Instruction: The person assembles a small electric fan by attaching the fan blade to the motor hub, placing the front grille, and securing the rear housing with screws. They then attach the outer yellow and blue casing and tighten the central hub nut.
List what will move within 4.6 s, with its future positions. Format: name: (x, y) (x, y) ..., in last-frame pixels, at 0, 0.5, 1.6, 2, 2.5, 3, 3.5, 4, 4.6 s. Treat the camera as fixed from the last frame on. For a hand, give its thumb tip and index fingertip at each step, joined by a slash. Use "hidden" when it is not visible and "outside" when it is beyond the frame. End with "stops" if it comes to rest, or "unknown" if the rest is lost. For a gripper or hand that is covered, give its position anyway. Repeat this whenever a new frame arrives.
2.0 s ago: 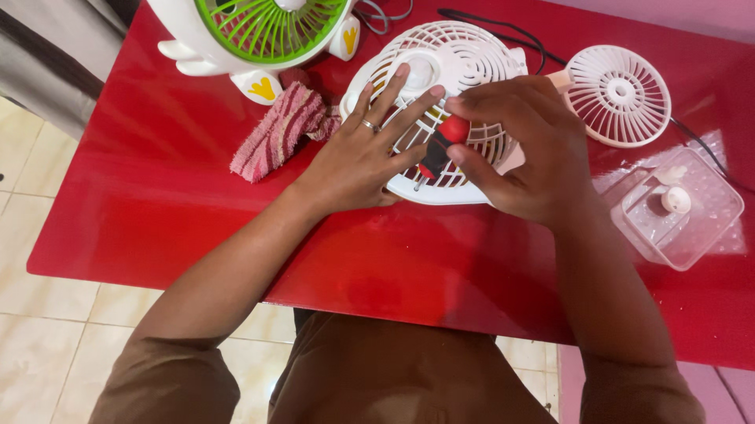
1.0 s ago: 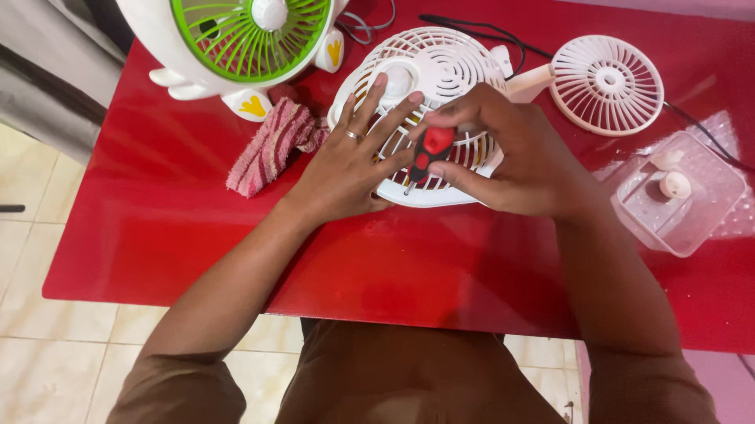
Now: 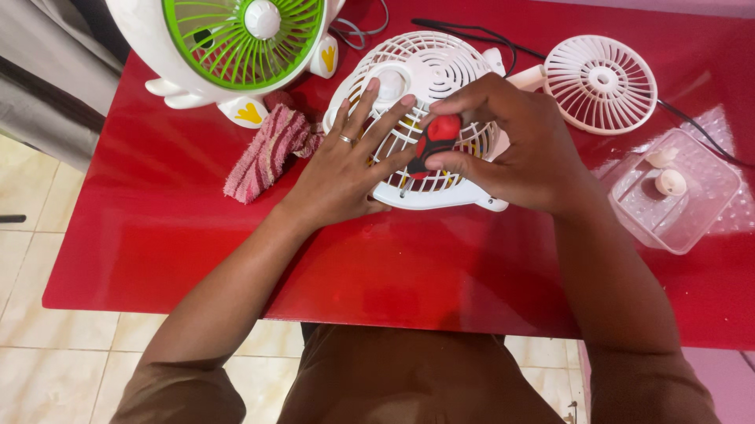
yellow and blue fan with white rear grille: (420, 115) (416, 108) (415, 96) (415, 95) (420, 95) (419, 93) (427, 90) stops
red and black screwdriver: (432, 144) (429, 161) (479, 131) (475, 132) (479, 146) (481, 133) (476, 141) (465, 143) (479, 145)
left hand: (380, 207)/(407, 161) (414, 226)/(425, 127) (430, 192)/(439, 172) (428, 196)/(437, 180) (442, 206)/(446, 172) (447, 183)/(438, 177) (448, 181)/(443, 172) (450, 183)/(443, 171) (451, 177)/(450, 173)
right hand: (433, 169)/(445, 114) (402, 198)/(435, 142) (474, 146)/(484, 102) (468, 145)/(478, 101) (449, 161)/(504, 128) (463, 161)/(463, 109) (474, 165)/(483, 115) (449, 171)/(452, 128) (454, 155)/(455, 140)

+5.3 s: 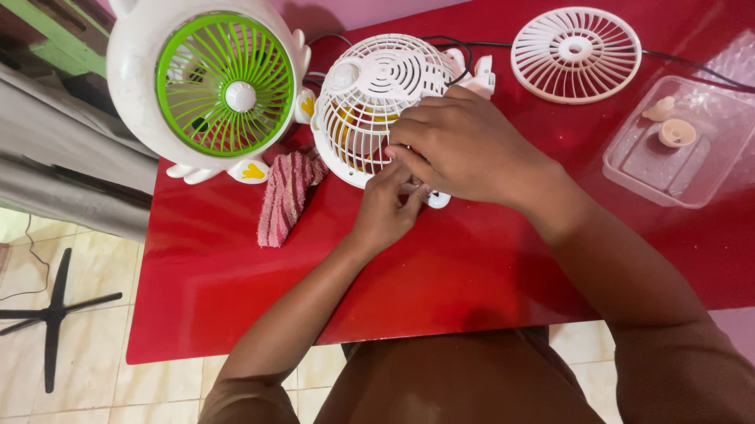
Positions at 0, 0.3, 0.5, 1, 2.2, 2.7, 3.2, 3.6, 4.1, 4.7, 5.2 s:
yellow and blue fan with white rear grille: (385, 108) (385, 107) (386, 105) (385, 109) (385, 107) (385, 110) (382, 110) (380, 114) (377, 114) (378, 127) (371, 161)
red and black screwdriver: (399, 153) (410, 154) (411, 155) (416, 156) (429, 162) (425, 179) (418, 182) (412, 185) (404, 188) (440, 143) (466, 120)
left hand: (428, 184)/(424, 173) (424, 186)/(421, 179) (424, 189)/(421, 178) (435, 207)/(423, 176) (418, 204)/(419, 156) (422, 208)/(422, 155) (425, 204)/(421, 161) (429, 187)/(415, 154) (423, 205)/(419, 160) (421, 233)/(397, 168) (389, 190)/(372, 159)
right hand: (394, 151)/(407, 148) (392, 156)/(397, 150) (392, 156)/(397, 152) (396, 156)/(410, 155) (415, 156)/(434, 133) (420, 148)/(413, 125) (416, 173)/(412, 156) (398, 183)/(392, 167) (396, 171)/(405, 163) (425, 161)/(432, 147) (450, 118)/(459, 98)

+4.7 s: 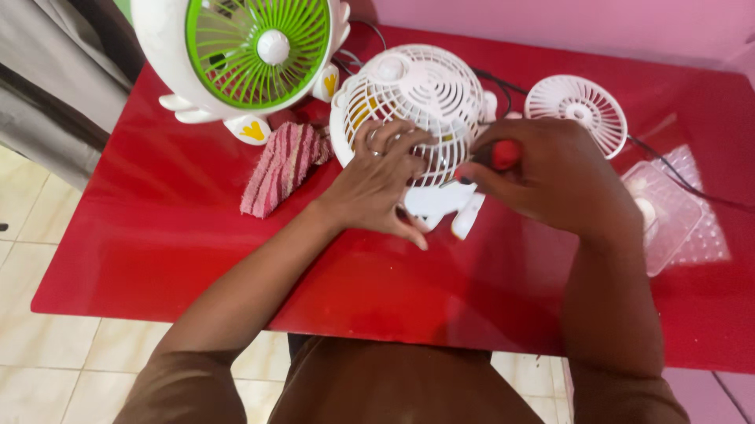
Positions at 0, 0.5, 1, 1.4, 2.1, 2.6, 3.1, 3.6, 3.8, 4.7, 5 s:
yellow and blue fan with white rear grille: (410, 127) (400, 157) (424, 139) (423, 133) (426, 132) (425, 130) (429, 131) (428, 130) (427, 132) (433, 134) (444, 129)
red and black screwdriver: (488, 160) (530, 146) (441, 184) (438, 175) (433, 175) (417, 183) (417, 179) (432, 180) (443, 182) (430, 175) (436, 181)
left hand: (420, 241)/(417, 172) (407, 191)/(404, 156) (422, 179)/(409, 172) (410, 218)/(411, 205) (413, 218)/(410, 205) (410, 221)/(406, 210) (390, 232)/(410, 197) (404, 230)/(419, 194) (425, 228)/(409, 209) (412, 223)/(414, 213) (415, 225)/(411, 207)
right hand: (470, 173)/(478, 161) (516, 140)/(530, 124) (427, 184)/(439, 167) (421, 180)/(435, 165) (408, 190)/(432, 167) (416, 190)/(405, 155) (423, 182)/(404, 147) (414, 195)/(434, 160) (418, 204)/(468, 168) (433, 181)/(417, 150) (433, 190)/(424, 166)

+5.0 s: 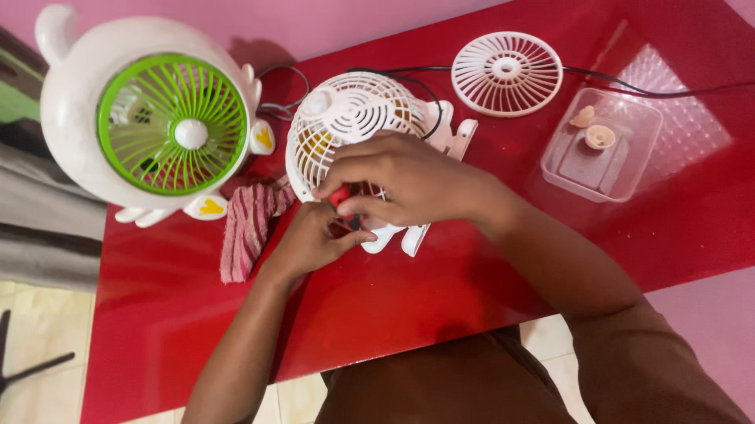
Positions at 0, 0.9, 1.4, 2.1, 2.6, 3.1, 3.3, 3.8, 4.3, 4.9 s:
yellow and blue fan with white rear grille: (363, 144) (382, 144) (379, 151) (364, 160) (366, 158) (349, 151) (345, 150) (359, 147) (368, 143) (299, 215)
red and black screwdriver: (344, 205) (344, 208) (314, 205) (311, 203) (307, 200) (316, 188) (323, 175) (411, 64) (418, 77) (451, 169)
left hand: (370, 240)/(361, 224) (354, 231)/(356, 220) (349, 229)/(349, 221) (341, 223)/(332, 218) (341, 222)/(332, 213) (341, 219)/(341, 206) (339, 213)/(341, 209) (300, 169)/(294, 178) (289, 163)/(318, 163) (294, 200)/(242, 135)
right hand: (344, 214)/(328, 196) (339, 232)/(342, 200) (328, 207)/(307, 187) (322, 204)/(311, 178) (327, 207)/(305, 177) (333, 179)/(329, 157) (323, 166)/(333, 140) (384, 89)/(378, 63) (400, 87)/(425, 95) (374, 151)/(373, 154)

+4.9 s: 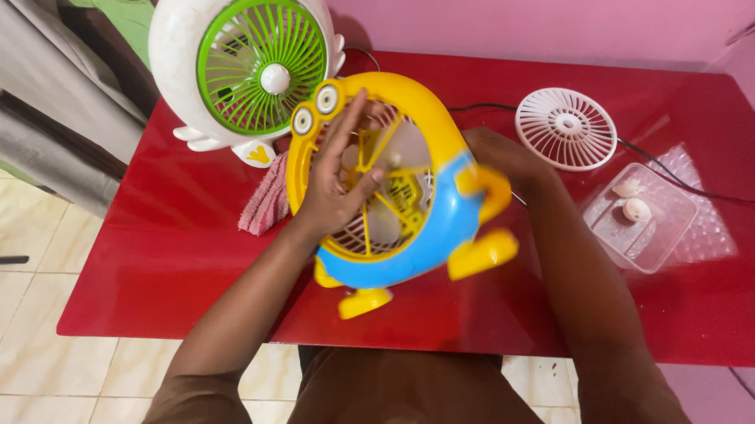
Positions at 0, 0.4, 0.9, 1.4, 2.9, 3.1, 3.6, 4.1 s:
yellow and blue fan with white rear grille: (385, 188) (390, 188) (388, 189) (401, 199) (429, 206) stops
red and black screwdriver: (517, 197) (499, 171) (503, 164) (515, 198) hidden hidden hidden hidden
small white hub cap: (628, 187) (628, 187) (628, 187) (628, 187) (437, 170) (423, 181) (422, 209) hidden
left hand: (386, 173)/(365, 98) (367, 151)/(363, 117) (345, 154)/(325, 99) (328, 151)/(346, 113) (357, 172)/(367, 119) (356, 172)/(367, 118) (357, 172)/(368, 118) (362, 170)/(364, 116)
right hand: (451, 157)/(446, 160) (461, 121)/(463, 157) (473, 129)/(479, 155) (493, 181)/(507, 167) (445, 179)/(443, 161) (433, 189)/(427, 183) (436, 200)/(422, 190) (455, 216)/(446, 196)

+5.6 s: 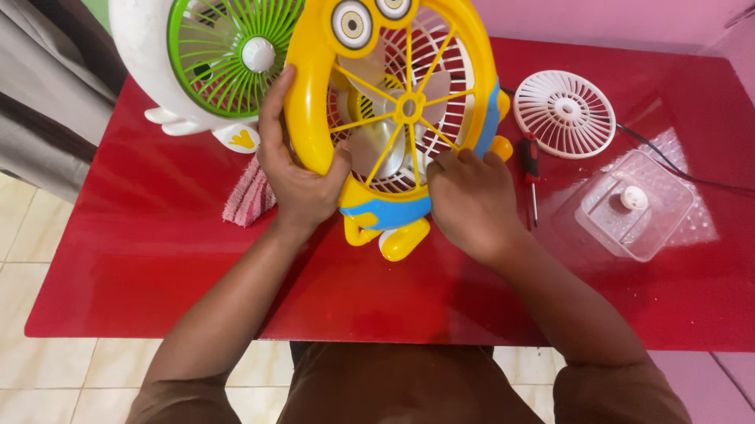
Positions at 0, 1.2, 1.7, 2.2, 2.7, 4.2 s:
yellow and blue fan with white rear grille: (395, 112) (432, 101) (427, 98) (420, 90) (416, 89) (403, 116)
left hand: (344, 145)/(289, 79) (369, 175)/(339, 159) (350, 147)/(343, 113) (349, 142)/(342, 98) (346, 139)/(335, 89) (329, 135)/(296, 80)
right hand: (442, 188)/(439, 181) (503, 122)/(539, 83) (454, 220)/(436, 180) (398, 203)/(378, 146) (399, 184)/(388, 152) (440, 367)/(431, 353)

